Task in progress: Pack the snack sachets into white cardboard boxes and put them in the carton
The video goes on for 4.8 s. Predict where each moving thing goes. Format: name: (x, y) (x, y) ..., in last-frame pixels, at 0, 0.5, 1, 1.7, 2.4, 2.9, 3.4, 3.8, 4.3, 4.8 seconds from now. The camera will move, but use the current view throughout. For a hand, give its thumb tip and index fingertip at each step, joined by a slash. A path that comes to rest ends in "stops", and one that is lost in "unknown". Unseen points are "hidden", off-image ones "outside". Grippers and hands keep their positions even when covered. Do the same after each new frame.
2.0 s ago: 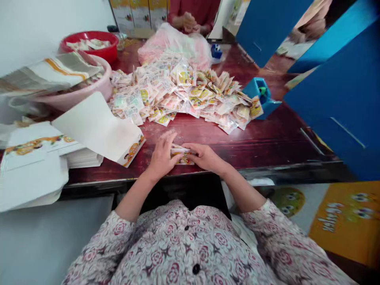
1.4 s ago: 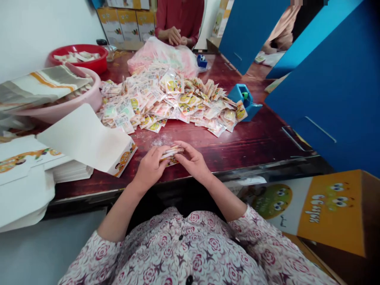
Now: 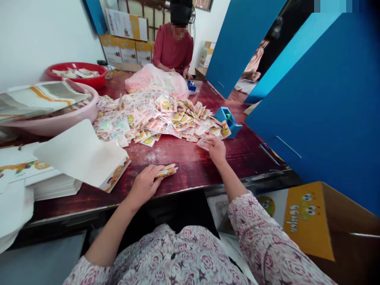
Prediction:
snack sachet: (204, 143) (209, 147) (162, 166) hidden hidden hidden hidden hidden hidden hidden
snack sachet: hidden hidden hidden hidden (174, 143) (174, 143) (172, 141) (163, 166) hidden hidden
left hand: (162, 175)/(166, 168) (161, 175)/(162, 164) (160, 176)/(163, 175) (161, 177)/(165, 167) (162, 178)/(166, 171) (161, 177)/(164, 171) (162, 178)/(159, 157) (161, 178)/(165, 169) (162, 178)/(162, 163) (162, 178)/(166, 171)
right hand: (210, 143)/(207, 139) (209, 148)/(213, 147) (164, 167)/(162, 166) (172, 131)/(170, 127) (160, 163)/(159, 168) (163, 164)/(166, 172) (174, 147)/(172, 141) (167, 163)/(163, 167) (173, 128)/(175, 125) (161, 159)/(159, 162)

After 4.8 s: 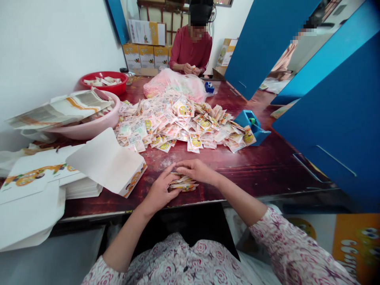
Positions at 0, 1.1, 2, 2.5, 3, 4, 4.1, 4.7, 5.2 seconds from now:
snack sachet: (195, 141) (182, 167) hidden hidden hidden hidden hidden hidden hidden
snack sachet: (193, 148) (193, 148) (190, 148) (176, 160) hidden hidden hidden hidden hidden
left hand: (177, 188)/(181, 180) (179, 191)/(183, 179) (178, 188)/(180, 171) (178, 189)/(176, 166) (178, 188)/(177, 165) (179, 188)/(170, 159) (180, 189)/(173, 160) stops
right hand: (177, 168)/(174, 169) (185, 164)/(182, 162) (183, 148)/(184, 154) (179, 160)/(174, 161) (189, 136)/(186, 138) unknown

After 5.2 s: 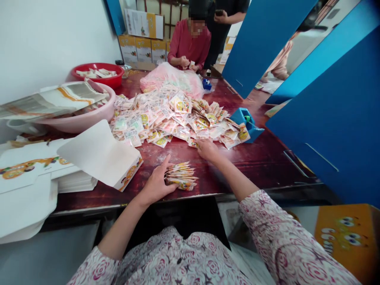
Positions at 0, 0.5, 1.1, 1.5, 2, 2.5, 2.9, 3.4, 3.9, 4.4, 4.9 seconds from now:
stack of snack sachets: (181, 176) (180, 175) (181, 175) (179, 174) (176, 174) (110, 154) (112, 165) stops
open white cardboard box: (121, 167) (121, 167) (121, 167) (121, 167) (121, 167) (115, 170) (114, 169) (111, 169) (114, 167) stops
left hand: (177, 184)/(171, 155) (176, 183)/(164, 152) (176, 185)/(168, 153) (176, 184)/(166, 154) (136, 181)/(127, 161) (94, 161)/(99, 152) (92, 163)/(93, 151) (84, 163)/(83, 153) (136, 187)/(136, 172) (159, 169)/(157, 153) (168, 176)/(171, 174)
right hand: (198, 146)/(193, 142) (176, 160)/(184, 170) (180, 136)/(179, 138) (174, 178)/(172, 165) (176, 182)/(173, 164) (106, 167)/(111, 145) (112, 171)/(119, 155) (117, 148)/(115, 150) (169, 129)/(164, 126) (182, 150)/(179, 150) (177, 166)/(174, 170)

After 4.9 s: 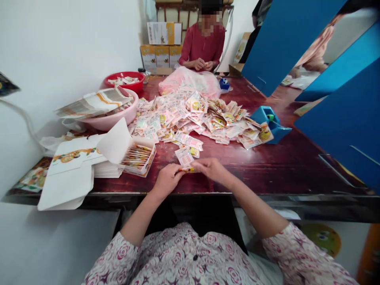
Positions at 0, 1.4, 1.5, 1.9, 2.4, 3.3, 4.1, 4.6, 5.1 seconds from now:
snack sachet: hidden (182, 138) (182, 138) (182, 138) (182, 138) (182, 138) (185, 161) hidden hidden
left hand: (183, 171)/(186, 170) (182, 171)/(185, 168) (182, 172)/(185, 169) (181, 173)/(184, 173) (182, 172)/(184, 171) (183, 173)/(184, 171) (183, 173)/(185, 170) (184, 173)/(184, 160) (185, 175)/(188, 168)
right hand: (192, 161)/(189, 166) (197, 140)/(198, 141) (198, 142)/(197, 143) (192, 148)/(190, 150) (191, 154)/(189, 154) (186, 161)/(188, 163) (186, 158)/(190, 165) (214, 132)/(220, 128) (210, 144)/(206, 143)

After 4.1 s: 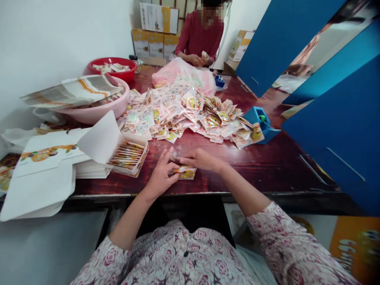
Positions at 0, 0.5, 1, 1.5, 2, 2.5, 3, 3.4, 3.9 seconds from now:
snack sachet: hidden hidden (200, 143) (189, 165) hidden hidden hidden hidden hidden
snack sachet: hidden hidden (209, 131) (209, 131) (207, 135) (179, 162) hidden hidden hidden
snack sachet: hidden hidden hidden hidden hidden hidden (197, 129) (185, 151) hidden
left hand: (177, 172)/(180, 170) (178, 173)/(179, 159) (179, 175)/(183, 167) (179, 175)/(181, 172) (179, 175)/(183, 167) (178, 172)/(178, 160) (180, 176)/(182, 160) (180, 176)/(180, 159) (180, 175)/(177, 154)
right hand: (181, 158)/(184, 164) (208, 130)/(215, 126) (205, 143)/(201, 142) (189, 150)/(188, 154) (203, 141)/(203, 139) (179, 158)/(184, 168) (198, 130)/(203, 125) (188, 149)/(185, 148) unknown

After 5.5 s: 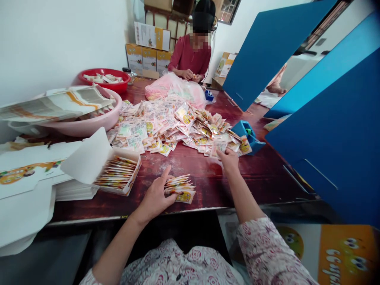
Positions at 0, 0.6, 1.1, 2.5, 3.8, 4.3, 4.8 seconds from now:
snack sachet: (217, 151) (171, 177) hidden hidden hidden hidden hidden
left hand: (174, 193)/(171, 166) (172, 191)/(160, 161) (173, 192)/(167, 164) (173, 192)/(167, 168) unknown
right hand: (215, 148)/(214, 148) (171, 176)/(168, 180) (169, 146)/(164, 147) (186, 169)/(177, 170) unknown

